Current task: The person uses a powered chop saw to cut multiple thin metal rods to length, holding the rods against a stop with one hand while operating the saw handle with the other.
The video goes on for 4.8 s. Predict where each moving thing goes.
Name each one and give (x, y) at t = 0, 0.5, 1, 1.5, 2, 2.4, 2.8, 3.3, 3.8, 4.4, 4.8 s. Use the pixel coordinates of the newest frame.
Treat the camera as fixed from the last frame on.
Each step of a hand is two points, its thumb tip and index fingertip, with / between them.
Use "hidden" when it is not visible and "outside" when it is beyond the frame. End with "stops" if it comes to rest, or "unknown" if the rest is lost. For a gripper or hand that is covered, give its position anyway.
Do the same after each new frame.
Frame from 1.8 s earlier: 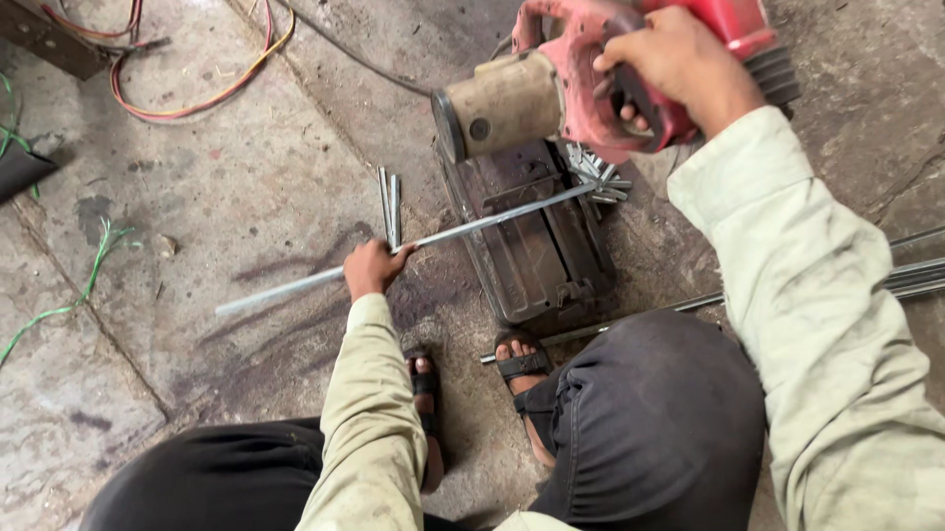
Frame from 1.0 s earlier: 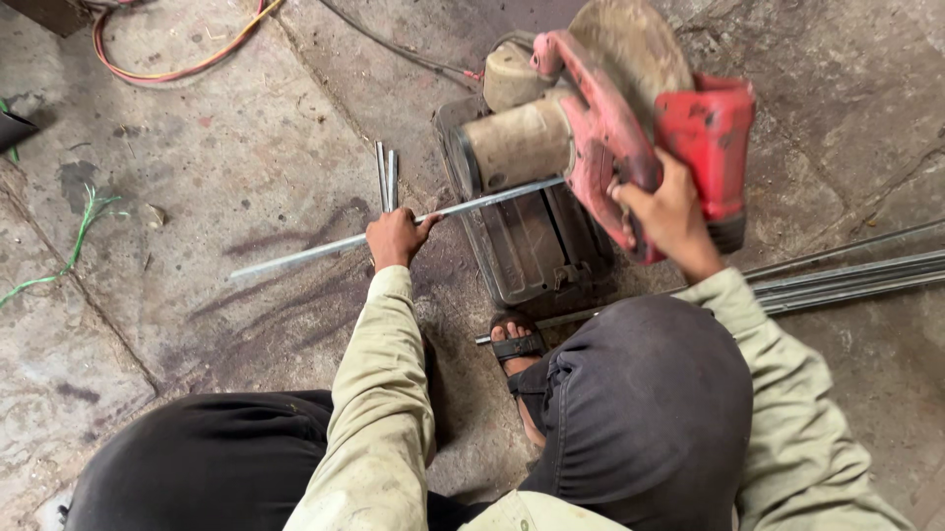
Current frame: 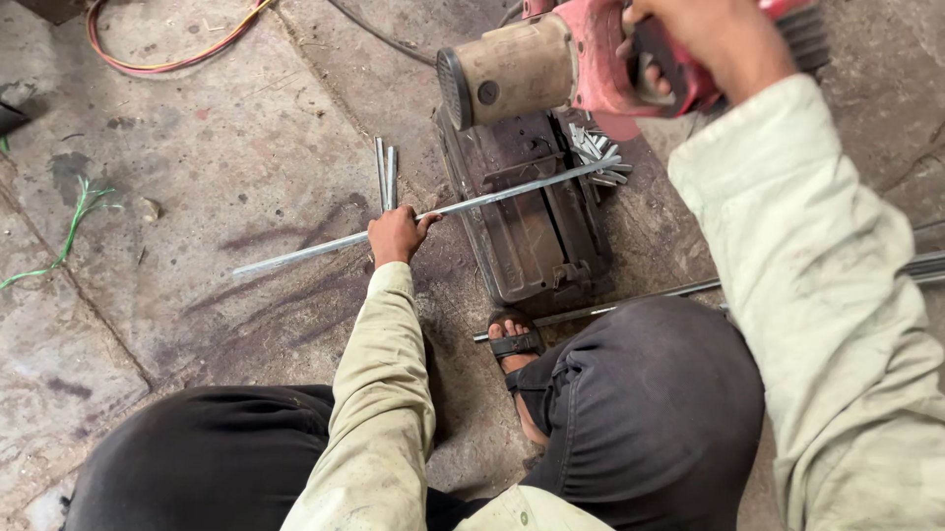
red chop saw: (605, 52) (593, 148) (594, 154) (594, 155) (589, 169) (627, 83) (610, 37) (608, 106) (592, 147) (607, 55) (601, 133)
bunch of thin metal rods: (427, 215) (427, 217) (429, 218) (431, 218) (422, 227) (426, 229) (440, 204) (448, 208) stops
left hand: (442, 217)/(411, 227) (441, 219)/(411, 228) (436, 217)/(415, 223) (437, 220)/(416, 227) (439, 226)/(416, 232) (422, 236)/(398, 243) (448, 213)/(415, 225) (459, 211)/(425, 222) (457, 214)/(427, 224) (447, 213)/(431, 216) (447, 211)/(433, 218)
right hand: (637, 15)/(635, 23) (611, 213)/(624, 196) (612, 223)/(622, 205) (612, 226)/(623, 201) (604, 247)/(613, 227) (644, 105)/(639, 102) (634, 9)/(632, 12) (626, 150)/(631, 147) (614, 220)/(616, 208) (633, 40)/(630, 37) (624, 198)/(623, 175)

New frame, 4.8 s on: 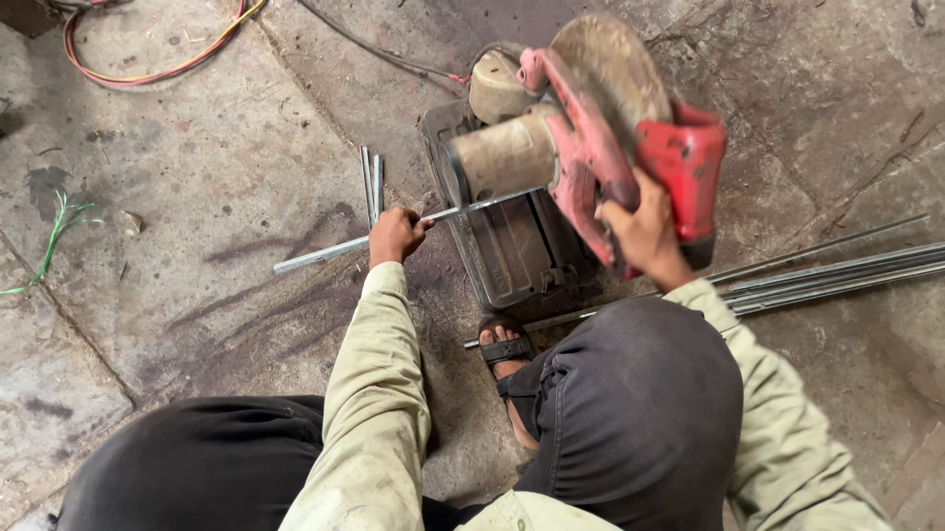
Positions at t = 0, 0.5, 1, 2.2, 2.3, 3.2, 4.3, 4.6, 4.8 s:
red chop saw: (582, 142) (570, 157) (574, 159) (587, 72) (580, 59) (573, 157) (585, 111) (576, 147) (575, 154)
left hand: (433, 221)/(420, 228) (429, 231)/(404, 239) (416, 234)/(395, 238) (418, 232)/(404, 237) (426, 226)/(411, 237) (447, 216)/(431, 223) (437, 220)/(422, 221) stops
right hand: (606, 204)/(605, 182) (596, 227)/(602, 216) (598, 229)/(603, 216) (615, 46)/(611, 57) (605, 21)/(607, 38) (599, 226)/(602, 216) (614, 145)/(614, 141) (603, 219)/(605, 207) (602, 229)/(603, 217)

